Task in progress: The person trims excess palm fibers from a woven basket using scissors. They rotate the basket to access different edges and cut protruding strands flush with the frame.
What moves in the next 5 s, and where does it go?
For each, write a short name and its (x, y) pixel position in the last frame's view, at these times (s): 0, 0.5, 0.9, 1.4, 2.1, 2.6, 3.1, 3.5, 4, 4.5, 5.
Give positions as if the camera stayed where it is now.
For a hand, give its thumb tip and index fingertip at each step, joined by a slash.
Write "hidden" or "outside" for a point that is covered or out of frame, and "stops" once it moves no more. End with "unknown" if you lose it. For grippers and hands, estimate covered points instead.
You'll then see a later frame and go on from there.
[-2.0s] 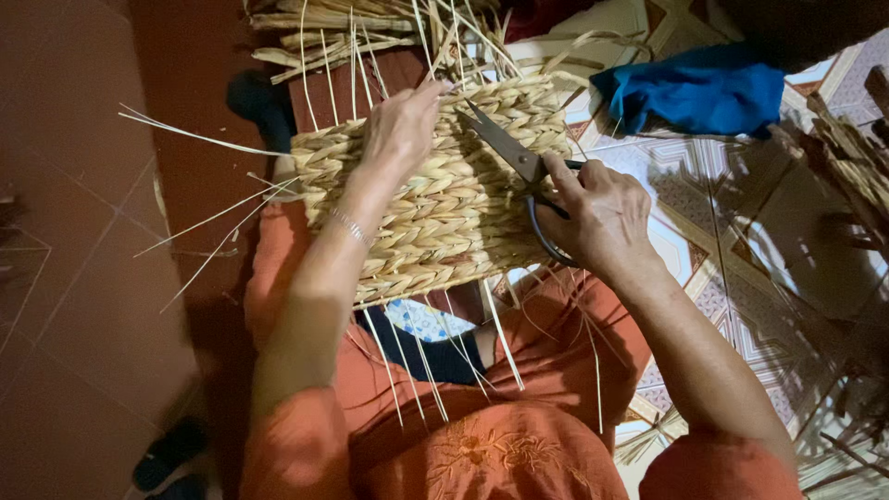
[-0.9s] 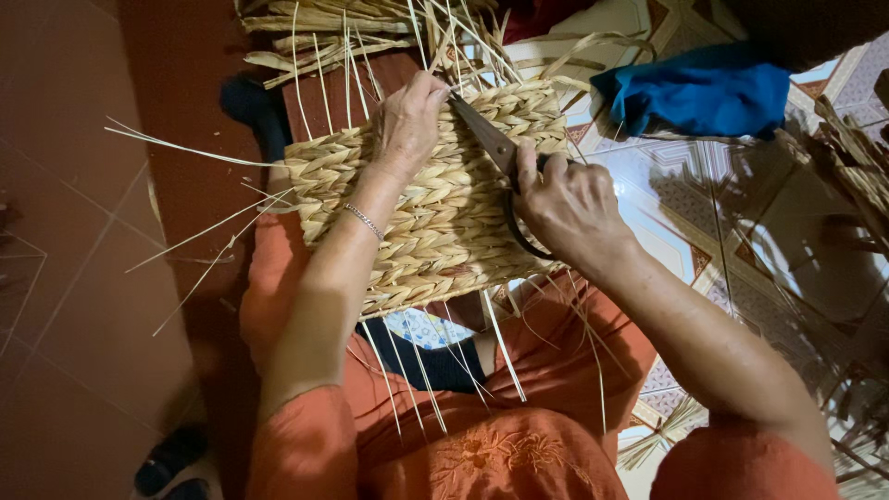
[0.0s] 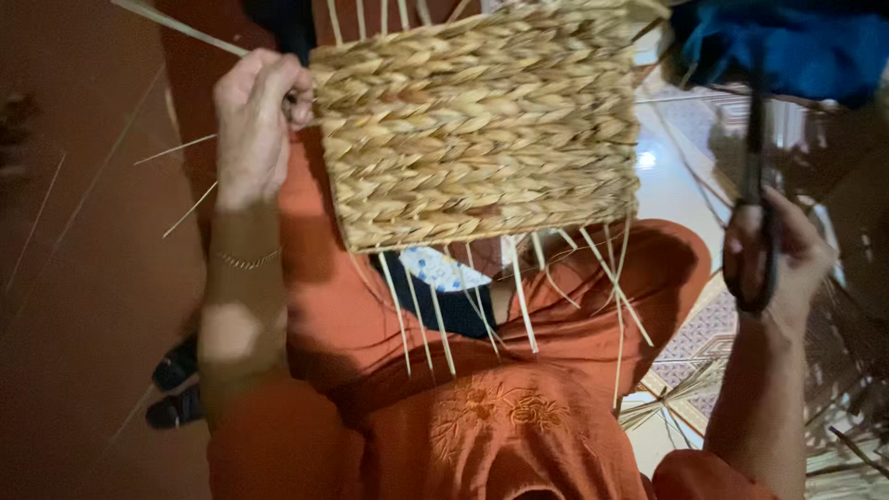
woven basket with yellow frame: (479, 128) (479, 128) (479, 128) (479, 128) (512, 112) (516, 103) (561, 18) (552, 30) (505, 114) (480, 155) (469, 147)
large black-handled scissors: (754, 181) (760, 240) (754, 259) (711, 294) (693, 377) (693, 377) (693, 377) (693, 377) (693, 377) (693, 377) (695, 314)
left hand: (294, 69)/(298, 84) (238, 164)/(238, 180) (236, 184)/(234, 170) (374, 147)/(370, 134) (377, 108)/(378, 108) (355, 80)/(359, 108) (322, 5)/(331, 34) (309, 9)/(321, 47) (321, 80)/(333, 60) (322, 135)/(332, 122) (343, 186)/(336, 163)
right hand: (748, 215)/(749, 192) (760, 251)/(755, 278) (766, 263)/(756, 266) (689, 308)/(711, 305) (746, 137)/(754, 123) (680, 69)/(698, 58) outside (823, 2)/outside (695, 112)/(700, 84) (731, 275)/(734, 271) (669, 320)/(684, 324)

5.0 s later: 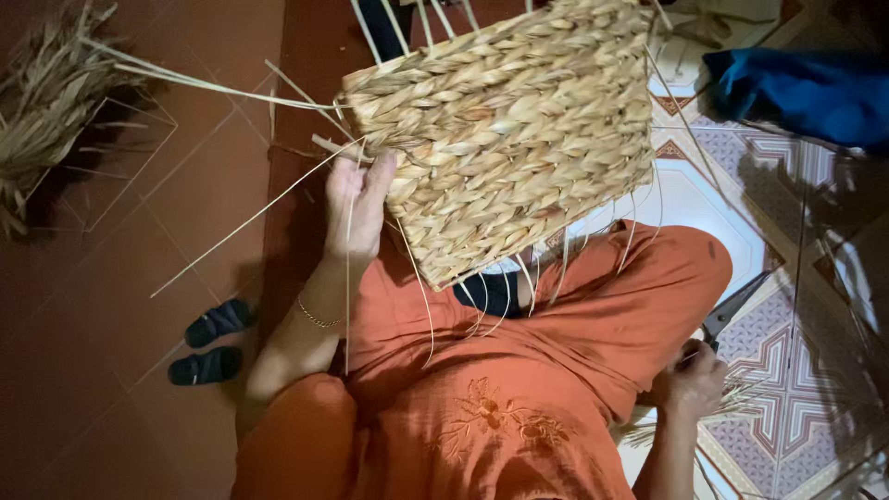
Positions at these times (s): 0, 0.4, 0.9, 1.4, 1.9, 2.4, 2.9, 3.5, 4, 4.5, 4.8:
woven basket with yellow frame: (507, 136) (480, 149) (446, 162) (439, 161) (448, 164) (450, 166) (450, 164) (453, 165) (458, 167) (447, 168) (454, 170)
large black-handled scissors: (711, 329) (727, 346) (585, 285) (479, 246) (462, 239) (453, 234) (453, 233) (435, 223) (451, 238) (533, 224) (518, 220)
left hand: (387, 159)/(383, 140) (366, 182)/(358, 162) (331, 195)/(330, 188) (344, 196)/(345, 182) (350, 188)/(358, 181) (357, 175)/(358, 173) (351, 184)/(359, 172) (351, 162)/(345, 166) (344, 150)/(344, 153) (412, 163)/(421, 147) (421, 136)/(418, 150)
right hand: (682, 344)/(697, 349) (706, 350)/(732, 351) (583, 310)/(613, 259) (524, 289)/(522, 228) (505, 286)/(504, 220) (496, 279)/(487, 218) (546, 250)/(504, 226) (474, 262)/(466, 206) (495, 273)/(480, 223) (554, 267)/(562, 218) (536, 262)/(537, 212)

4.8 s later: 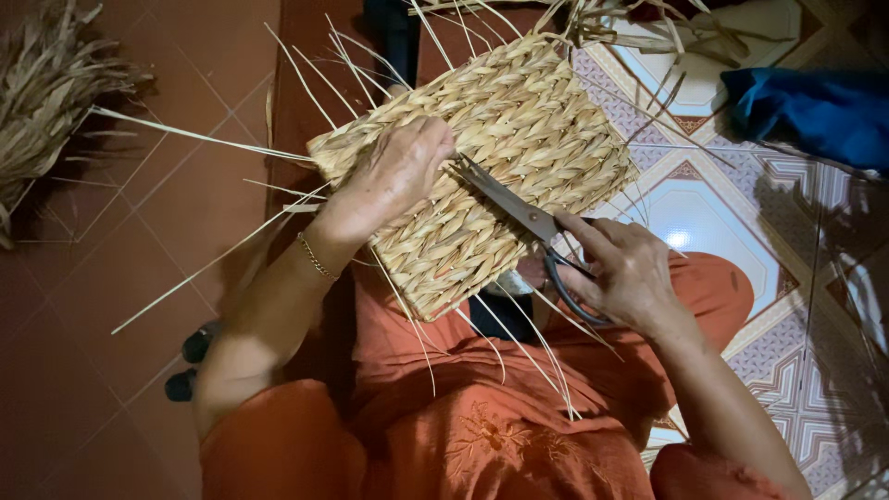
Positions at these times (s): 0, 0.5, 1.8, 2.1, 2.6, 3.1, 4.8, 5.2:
woven basket with yellow frame: (475, 174) (474, 174) (455, 186) (455, 186) (456, 189) (476, 186) (542, 86) (510, 95)
large black-handled scissors: (543, 228) (527, 224) (564, 144) (555, 141) (584, 165) (703, 218) (591, 268) (615, 265)
left hand: (441, 140)/(438, 154) (440, 134)/(442, 149) (464, 64)/(480, 58) (470, 68)/(481, 59) (450, 45)/(468, 49) (403, 110)/(361, 126) outside (421, 86)/(431, 97)
right hand: (559, 266)/(561, 215) (539, 258)/(544, 209) (569, 187)/(586, 139) (560, 182)/(572, 135) (597, 193)/(603, 155) (668, 245)/(697, 223) (578, 305)/(612, 258) (600, 308)/(641, 258)

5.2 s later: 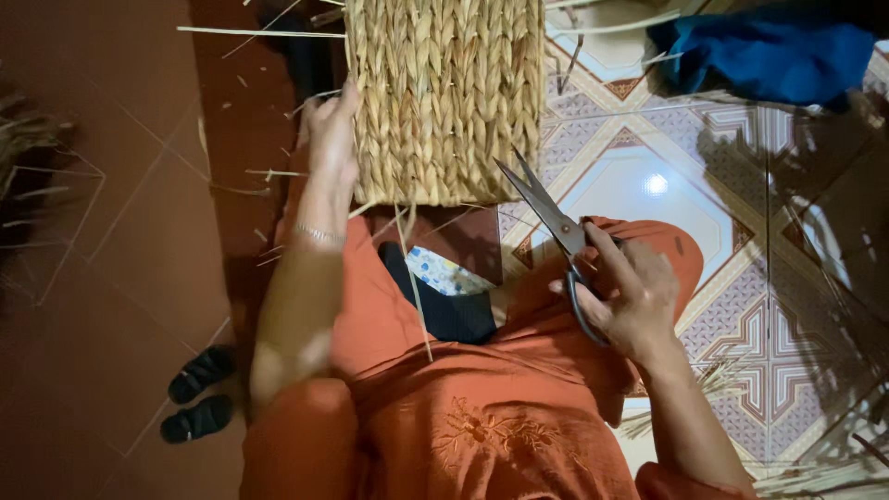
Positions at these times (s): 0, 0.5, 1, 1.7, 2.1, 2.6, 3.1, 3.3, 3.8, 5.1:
large black-handled scissors: (571, 239) (621, 287) (561, 242) (555, 237) (615, 246) (606, 248) (611, 235) (610, 213) (576, 166) (603, 144)
left hand: (353, 79)/(368, 88) (388, 116)/(384, 121) (506, 129)/(498, 120) (505, 119)/(494, 125) (483, 157)/(494, 162) (496, 131)/(498, 135) (512, 89)/(520, 86) (508, 76)/(509, 89) (506, 65)/(502, 72) (519, 35)/(526, 23)
right hand: (562, 283)/(594, 229) (589, 310)/(635, 264) (559, 282)/(581, 233) (561, 274)/(571, 230) (603, 280)/(631, 242) (603, 286)/(627, 245) (607, 273)/(633, 233) (607, 251)/(631, 210) (579, 208)/(600, 158) (597, 187)/(626, 140)

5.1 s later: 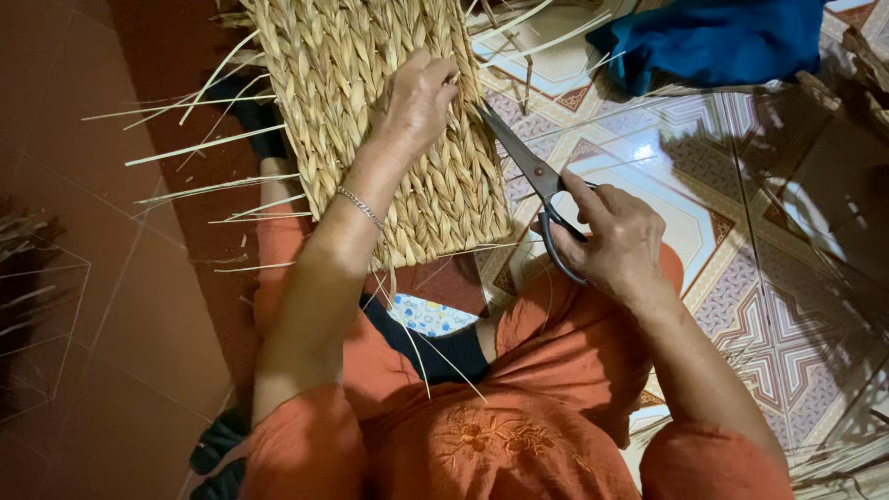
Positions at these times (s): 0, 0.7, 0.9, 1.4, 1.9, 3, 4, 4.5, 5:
woven basket with yellow frame: (378, 118) (378, 118) (378, 118) (378, 118) (378, 118) (378, 118) (397, 129) (354, 94) (241, 5)
large black-handled scissors: (545, 181) (533, 176) (531, 173) (528, 171) (526, 173) (616, 209) (642, 230) (698, 250) (706, 250)
left hand: (448, 89)/(452, 77) (444, 81)/(445, 92) (447, 91)/(453, 86) (443, 81)/(447, 87) (431, 94)/(445, 95) (215, 178)/(218, 175) (338, 212)/(344, 201) (282, 176)/(283, 158) (260, 83)/(267, 74)
right hand: (549, 222)/(565, 174) (544, 222)/(555, 169) (542, 220)/(554, 168) (537, 217)/(548, 163) (535, 218)/(546, 164) (608, 234)/(629, 201) (630, 245)/(652, 216) (682, 262)/(710, 234) (687, 258)/(723, 230)

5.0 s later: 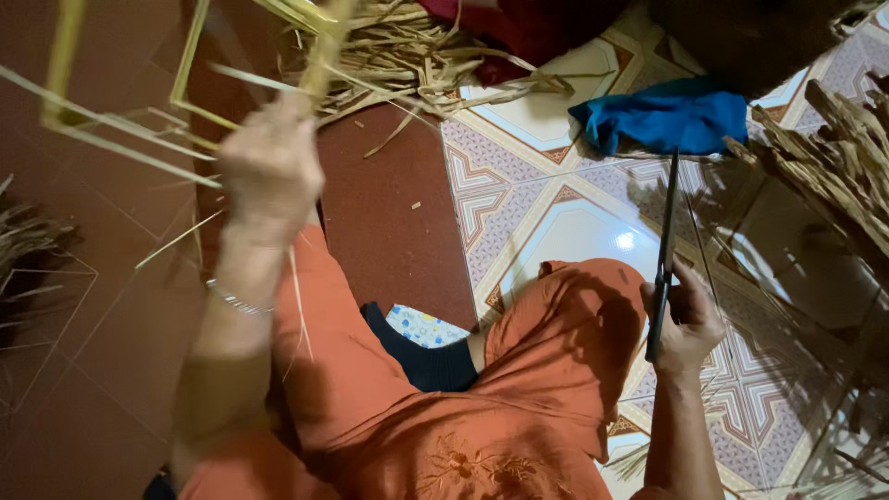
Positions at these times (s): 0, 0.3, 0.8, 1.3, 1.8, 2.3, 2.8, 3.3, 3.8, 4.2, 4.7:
woven basket with yellow frame: (285, 49) (439, 125) (438, 199) (438, 199) (404, 192) (336, 219) (340, 228) (333, 229) (330, 235) stops
large black-handled scissors: (661, 278) (672, 274) (634, 278) (588, 287) (587, 284) (565, 329) (472, 300) (457, 297) (448, 302) (434, 309) (435, 320)
left hand: (298, 108)/(304, 102) (416, 199)/(429, 172) (442, 340)/(471, 320) (338, 298)/(350, 291) (318, 248)/(332, 243) (227, 287)/(227, 244) (269, 305)/(257, 298) (362, 268)/(374, 263) (356, 257)/(358, 262) (342, 241)/(352, 260) (348, 238)/(357, 253)
right hand: (647, 285)/(674, 261) (656, 284)/(686, 261) (621, 300)/(642, 274) (589, 315)/(594, 276) (584, 311)/(595, 272) (560, 359)/(565, 305) (486, 327)/(481, 285) (469, 329)/(466, 283) (462, 326)/(454, 286) (451, 334)/(440, 294) (450, 341)/(441, 301)

